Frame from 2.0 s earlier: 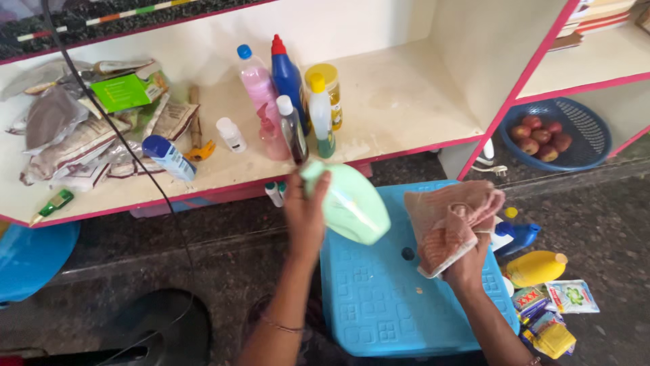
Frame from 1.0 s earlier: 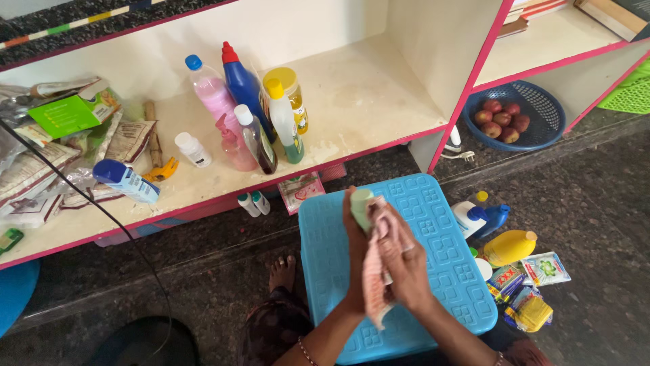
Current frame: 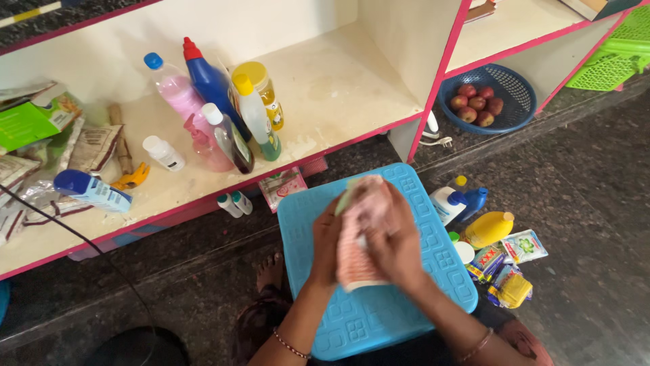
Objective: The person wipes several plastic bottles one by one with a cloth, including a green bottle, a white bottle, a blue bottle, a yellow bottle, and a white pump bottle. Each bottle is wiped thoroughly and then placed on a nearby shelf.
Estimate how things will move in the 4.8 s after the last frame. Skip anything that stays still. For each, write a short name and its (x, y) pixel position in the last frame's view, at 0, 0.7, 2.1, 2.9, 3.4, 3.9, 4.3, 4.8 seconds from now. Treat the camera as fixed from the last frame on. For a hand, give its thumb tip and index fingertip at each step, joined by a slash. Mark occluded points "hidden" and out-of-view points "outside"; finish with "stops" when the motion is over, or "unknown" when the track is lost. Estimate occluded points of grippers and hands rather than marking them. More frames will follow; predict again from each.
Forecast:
light green plastic bottle: (348, 198) (335, 209) (353, 192) (356, 213) (379, 194) (381, 179) (338, 197) (375, 219)
pink cloth: (364, 232) (367, 238) (367, 226) (387, 223) (408, 211) (384, 225) (346, 256) (413, 213)
left hand: (349, 208)/(356, 191) (328, 202)/(324, 186) (324, 203)/(341, 183) (334, 205)/(354, 189) (387, 247)/(360, 202) (393, 245)/(390, 230) (315, 204)/(359, 194) (376, 230)/(381, 214)
right hand: (362, 224)/(372, 187) (359, 243)/(370, 214) (353, 242)/(350, 209) (393, 212)/(383, 205) (389, 226)/(393, 204) (380, 222)/(391, 181) (339, 292)/(312, 270) (407, 212)/(401, 200)

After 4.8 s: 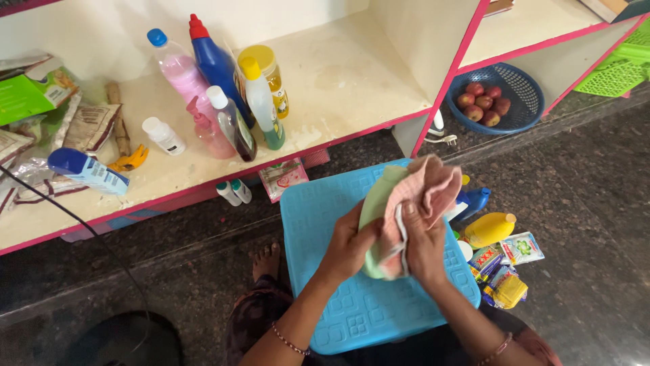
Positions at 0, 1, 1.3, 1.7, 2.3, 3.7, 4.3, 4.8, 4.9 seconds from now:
light green plastic bottle: (379, 211) (309, 205) (113, 202) (111, 131) (171, 85) (187, 92) stops
pink cloth: (418, 206) (367, 226) (353, 224) (350, 225) (352, 225) (355, 224) (355, 224) (359, 214) (366, 211)
white bottle with teal cap: (229, 193) (229, 193) (229, 193) (229, 193) (229, 193) (229, 193) (237, 192) (250, 201) (259, 196)
left hand: (381, 223)/(386, 206) (334, 220)/(316, 175) (218, 198)/(200, 180) (173, 152)/(139, 139) (182, 112)/(163, 105) (247, 206)/(244, 187) (237, 201)/(228, 181) (235, 201)/(228, 188) (236, 198)/(230, 182)
right hand: (413, 206)/(407, 193) (355, 243)/(354, 227) (351, 232)/(351, 220) (346, 232)/(347, 221) (351, 233)/(351, 222) (350, 233)/(352, 219) (350, 234)/(353, 222) (356, 220)/(359, 208) (361, 215)/(363, 205)

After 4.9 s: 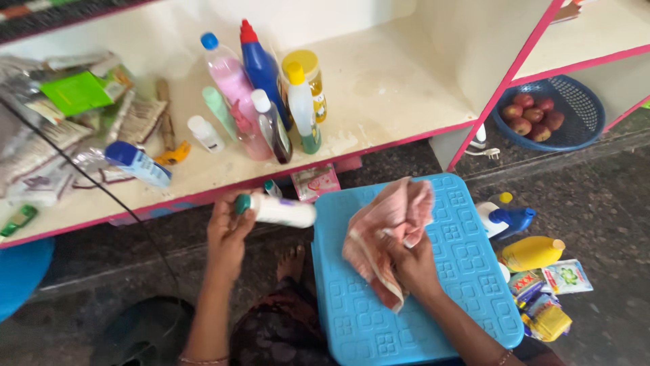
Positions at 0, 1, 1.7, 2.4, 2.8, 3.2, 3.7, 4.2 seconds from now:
pink cloth: (388, 232) (342, 260) (368, 248) (413, 228) (359, 257) (447, 204) (357, 250) (434, 221)
white bottle with teal cap: (277, 210) (336, 214) hidden hidden (358, 200) (422, 266) (364, 199) (391, 265)
left hand: (253, 210)/(248, 193) (321, 201)/(347, 197) (346, 223)/(350, 205) (375, 225)/(388, 200) (369, 226)/(373, 204) (418, 255)/(427, 235) (367, 226)/(382, 216) (407, 235)/(409, 228)
right hand: (383, 236)/(385, 225) (322, 292)/(354, 234) (358, 273)/(372, 235) (388, 252)/(432, 212) (353, 289)/(393, 231) (465, 212)/(441, 204) (351, 279)/(375, 233) (420, 235)/(422, 234)

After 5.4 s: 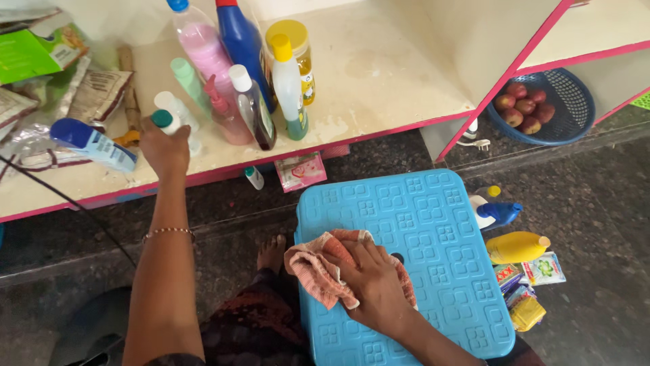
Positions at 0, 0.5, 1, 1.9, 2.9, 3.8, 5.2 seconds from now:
pink cloth: (335, 266) (337, 261) (334, 258) (336, 264) (334, 264) (356, 251) (348, 235)
white bottle with teal cap: (173, 130) (128, 79) (176, 76) (181, 84) stops
white bottle with teal cap: (254, 177) (254, 177) (254, 177) (254, 177) (267, 190) hidden (337, 182)
left hand: (188, 128)/(159, 122) (134, 93)/(100, 60) (178, 87)/(150, 60) (277, 197)/(275, 190) (262, 190)/(265, 188) (361, 218)/(368, 197) (347, 209)/(367, 197)
right hand: (336, 286)/(325, 253) (335, 280)/(322, 246) (332, 275)/(323, 245) (338, 278)/(323, 250) (340, 284)/(331, 244) (341, 295)/(359, 247) (341, 276)/(348, 233)

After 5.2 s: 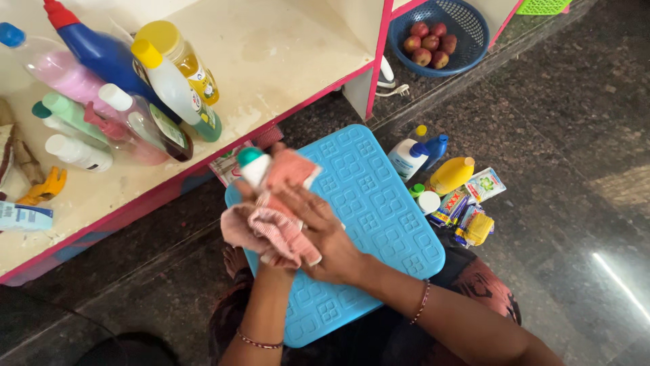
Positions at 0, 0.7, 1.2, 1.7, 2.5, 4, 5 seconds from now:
pink cloth: (272, 216) (300, 206) (292, 234) (302, 225) (303, 229) (377, 177) (324, 212)
white bottle with teal cap: (258, 171) (290, 174) (265, 181) (278, 176) (284, 185) (346, 196) (296, 185)
left hand: (273, 192)/(292, 176) (304, 209)/(287, 180) (239, 191)/(266, 165) (269, 206)/(288, 182) (286, 202)/(307, 187) (342, 199)/(349, 209) (294, 212)/(322, 214)
right hand: (279, 254)/(267, 214) (290, 239)/(322, 171) (288, 276)/(281, 228) (297, 242)/(318, 182) (291, 278)/(302, 198) (375, 191)/(367, 189) (311, 243)/(312, 212)

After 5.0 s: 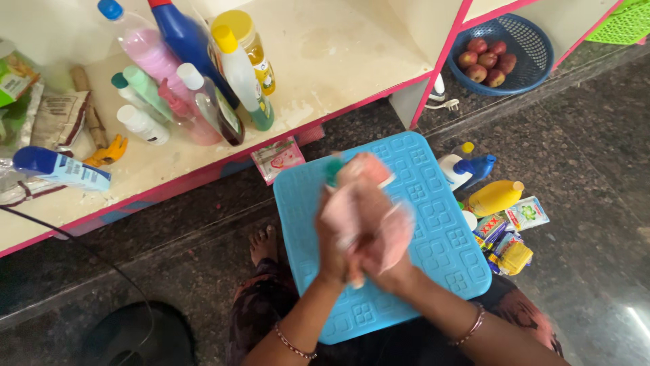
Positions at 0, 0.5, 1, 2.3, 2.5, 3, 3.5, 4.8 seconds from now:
pink cloth: (366, 211) (335, 229) (346, 222) (389, 208) (413, 204) (406, 184) (398, 172) (394, 212)
white bottle with teal cap: (338, 181) (325, 176) (331, 169) (346, 181) (371, 185) (362, 179) (376, 221) (371, 181)
left hand: (333, 208)/(360, 213) (298, 179)/(341, 162) (314, 186)/(338, 174) (332, 176)/(342, 159) (355, 194)/(351, 167) (367, 194)/(371, 173) (351, 201)/(377, 200) (338, 182)/(358, 169)
right hand: (348, 241)/(354, 210) (330, 255)/(325, 213) (339, 249)/(336, 213) (368, 227)/(365, 234) (373, 231)/(365, 218) (383, 205)/(404, 172) (371, 204)/(384, 177) (372, 230)/(368, 221)

